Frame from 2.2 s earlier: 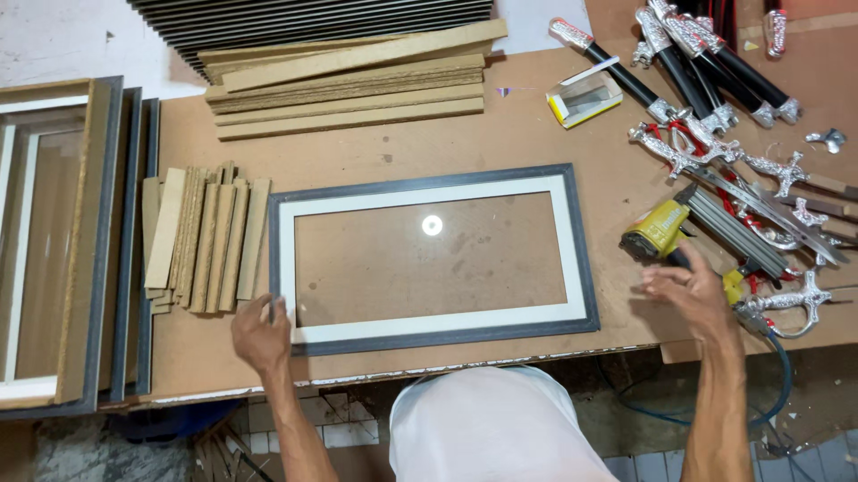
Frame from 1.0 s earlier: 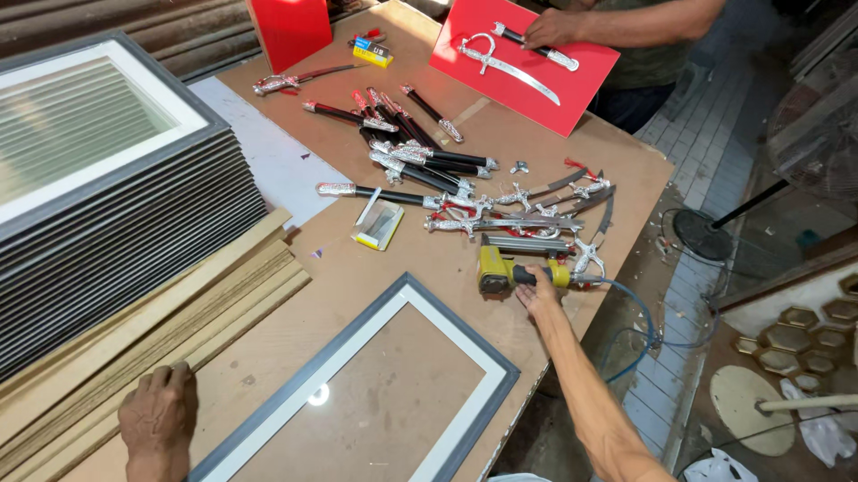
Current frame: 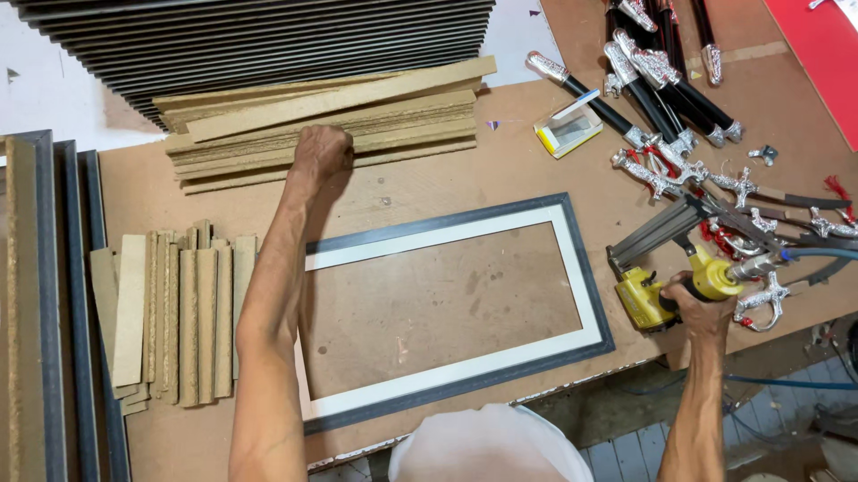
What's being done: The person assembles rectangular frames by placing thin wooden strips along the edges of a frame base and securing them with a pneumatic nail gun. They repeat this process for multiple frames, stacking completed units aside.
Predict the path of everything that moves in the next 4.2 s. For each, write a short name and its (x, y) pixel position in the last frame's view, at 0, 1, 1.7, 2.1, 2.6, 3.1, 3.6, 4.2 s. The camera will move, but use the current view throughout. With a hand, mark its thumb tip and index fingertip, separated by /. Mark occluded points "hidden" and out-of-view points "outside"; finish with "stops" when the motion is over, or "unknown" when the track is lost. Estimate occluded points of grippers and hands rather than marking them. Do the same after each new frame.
yellow pneumatic nail gun: (670, 278) (662, 283) (660, 281) (655, 274) (633, 284) (577, 270) (579, 269) (506, 278)
long wooden strip: (330, 166) (390, 202) (421, 241) (424, 233) (418, 240) (405, 248) (402, 250) (409, 248)
left hand: (344, 141)/(345, 147) (405, 199)/(407, 191) (435, 237)/(443, 226) (425, 234)/(438, 221) (431, 241)/(439, 231) (434, 243)/(445, 234) (433, 241)/(444, 234) (435, 248)/(445, 238)
right hand: (668, 284)/(685, 275) (657, 283)/(664, 276) (655, 276)/(664, 271) (661, 289)/(669, 282) (638, 289)/(651, 280) (585, 268)/(591, 263) (590, 269)/(595, 266) (510, 286)/(513, 279)

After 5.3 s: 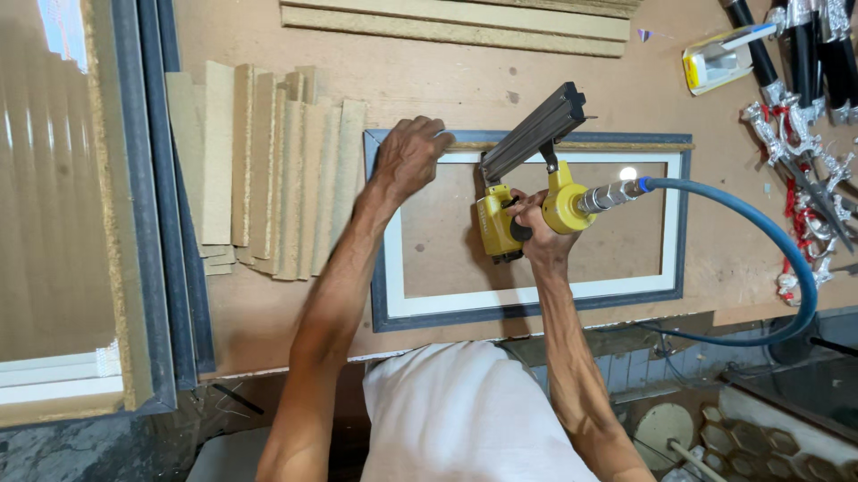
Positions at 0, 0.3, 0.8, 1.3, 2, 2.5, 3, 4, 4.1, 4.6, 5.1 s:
yellow pneumatic nail gun: (531, 201) (525, 201) (532, 216) (564, 206) (528, 185) (528, 188) (505, 161) (451, 142) (453, 150) (448, 212) (449, 208)
short wooden strip: (347, 181) (347, 181) (347, 181) (347, 181) (331, 193) (363, 214) (371, 221) (374, 215) (373, 215) (373, 222) (374, 208)
left hand: (429, 141)/(446, 141) (441, 150)/(457, 146) (441, 154)/(456, 147) (328, 205)/(325, 197) (326, 233)/(303, 227) (365, 226)/(359, 219) (372, 227)/(363, 218) (380, 224)/(368, 214) (378, 220)/(364, 209) (379, 266)/(366, 254) (377, 257)/(366, 244)
right hand: (528, 207)/(536, 200) (531, 210)/(537, 204) (541, 225)/(548, 216) (575, 205)/(583, 198) (525, 188)/(527, 185) (526, 191)/(528, 190) (516, 172)/(518, 173) (468, 150)/(471, 148) (465, 158)/(471, 155) (466, 224)/(468, 223) (470, 218)/(473, 217)

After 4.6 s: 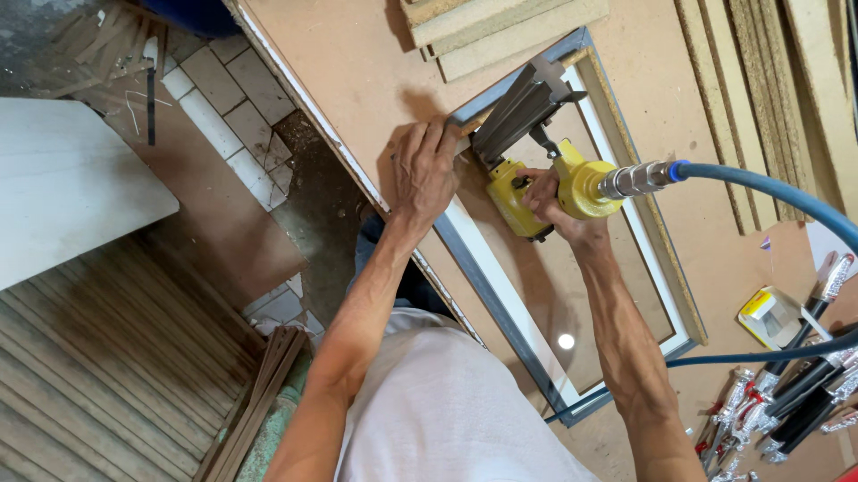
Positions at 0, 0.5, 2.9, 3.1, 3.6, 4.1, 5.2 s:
yellow pneumatic nail gun: (543, 177) (547, 176) outside outside outside outside outside
short wooden strip: (503, 104) (503, 105) (643, 410) stops
long wooden strip: (711, 107) (711, 107) (711, 107) (711, 107) (715, 87) (717, 114) (636, 248)
left hand: (443, 147)/(452, 126) (443, 145)/(451, 125) (722, 134)/(741, 126) (720, 144)/(754, 111) (710, 136)/(751, 104) (702, 156)/(721, 148) (625, 261)/(631, 262)
right hand: (540, 202)/(545, 202) (547, 202)/(553, 202) outside outside outside outside outside

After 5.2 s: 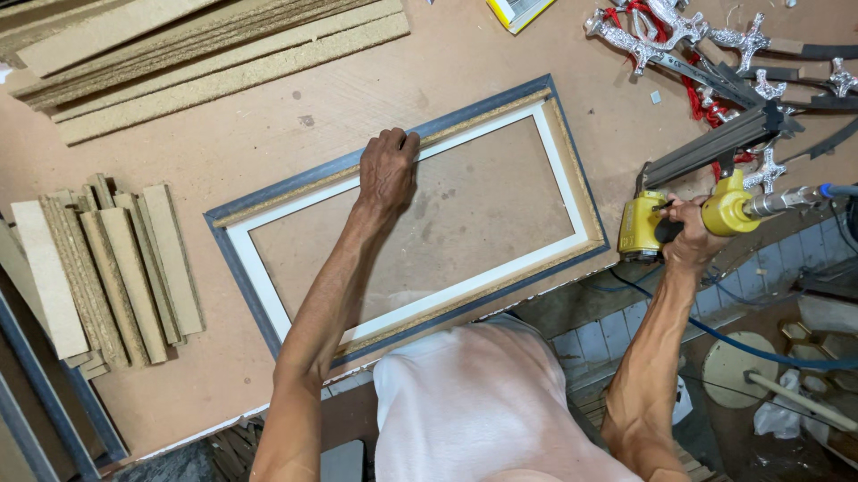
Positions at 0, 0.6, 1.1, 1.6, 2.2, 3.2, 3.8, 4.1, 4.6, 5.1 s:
yellow pneumatic nail gun: (684, 208) (624, 174) (563, 157) (555, 170) (479, 188) (390, 222) (384, 227) (402, 231) (430, 199) (391, 193)
long wooden strip: (383, 157) (378, 161) (369, 170) (375, 168) (380, 163) (377, 158) (387, 157) (382, 155) (370, 146) (370, 146)
short wooden strip: (173, 260) (173, 260) (173, 260) (173, 260) (173, 260) (173, 260) (173, 260) (173, 260) (173, 260) (173, 283)
left hand: (412, 150)/(413, 144) (414, 151)/(415, 144) (415, 152)/(419, 145) (415, 151)/(420, 146) (389, 161)/(398, 152) (293, 193)/(308, 183) (321, 193)/(329, 184) (311, 190)/(319, 178) (214, 268)/(198, 255) (195, 288)/(174, 286)
right hand: (685, 203)/(694, 205) (622, 189)/(636, 179) (567, 160)/(575, 159) (556, 185)/(562, 183) (484, 194)/(486, 193) (396, 229)/(395, 220) (393, 236)/(392, 228) (414, 241)/(413, 233) (434, 203)/(434, 193) (393, 199)/(392, 192)

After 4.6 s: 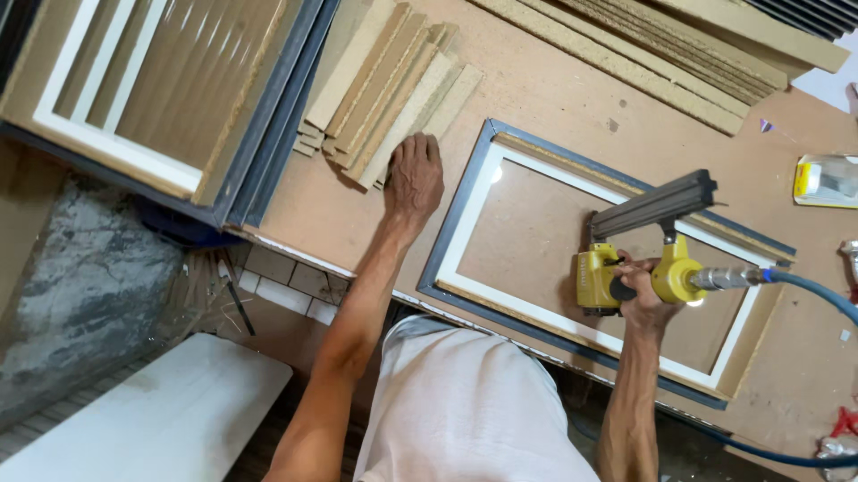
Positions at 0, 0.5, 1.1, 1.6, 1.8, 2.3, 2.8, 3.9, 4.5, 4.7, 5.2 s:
yellow pneumatic nail gun: (635, 265) (612, 235) (607, 241) (611, 245) (614, 245) (615, 236) (616, 237) (557, 165) (558, 173) (545, 209) (531, 226)
short wooden strip: (440, 118) (427, 152) (426, 174) (456, 200) (455, 195) (457, 203) (453, 201) (462, 210) stops
left hand: (427, 163)/(428, 145) (412, 165)/(403, 151) (404, 201)/(403, 190) (447, 222)/(444, 210) (447, 217)/(444, 204) (453, 217)/(449, 204) (450, 213)/(447, 198) (460, 230)/(454, 211) (462, 231)/(455, 212) (461, 229)/(451, 212) (455, 240)/(451, 226)
right hand: (634, 270)/(646, 264) (606, 239)/(615, 235) (606, 246)/(612, 245) (611, 254)/(615, 248) (612, 255)/(617, 249) (614, 247)/(621, 238) (611, 242)/(619, 235) (568, 187)/(574, 191) (576, 196)/(580, 196) (558, 230)/(564, 229) (542, 244)/(554, 245)

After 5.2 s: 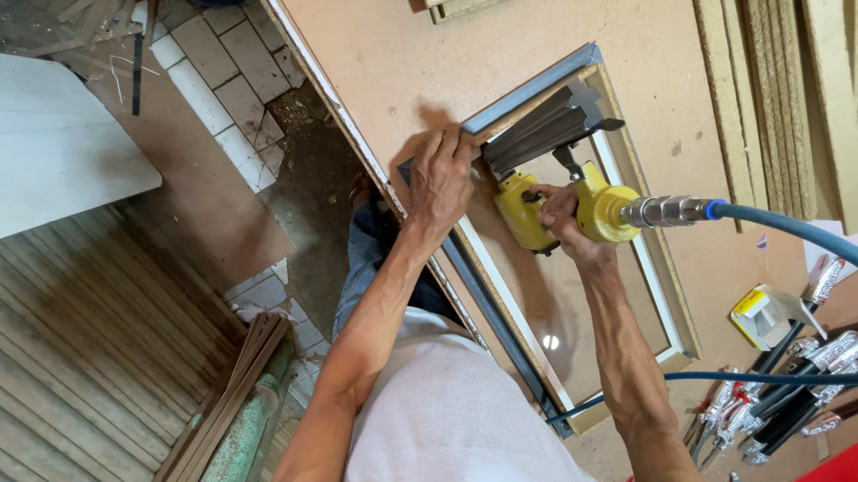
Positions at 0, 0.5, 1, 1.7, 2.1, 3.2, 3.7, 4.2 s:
yellow pneumatic nail gun: (554, 190) (564, 213) (634, 463) (647, 410) (583, 216) (549, 202) (553, 211) (670, 357)
long wooden strip: (493, 301) (493, 301) (504, 316) (512, 318) (500, 300) stops
short wooden strip: (630, 394) (630, 394) (664, 429) (651, 426) (648, 389) (648, 389) (648, 389) (620, 410)
long wooden strip: (648, 212) (648, 212) (640, 225) (638, 228) (652, 212) (652, 212) (652, 212) (653, 222)
left hand: (458, 157)/(465, 139) (455, 160)/(461, 136) (455, 124)/(455, 119) (455, 119)/(455, 118) (453, 134)/(457, 123) (456, 160)/(460, 143) (459, 159)/(461, 144) (469, 159)/(467, 137)
right hand: (550, 214)/(561, 222) (564, 245)/(573, 248) (622, 463)/(637, 472) (633, 426)/(646, 432) (574, 241)/(587, 239) (542, 225)/(556, 231) (552, 241)/(562, 241) (673, 380)/(680, 378)

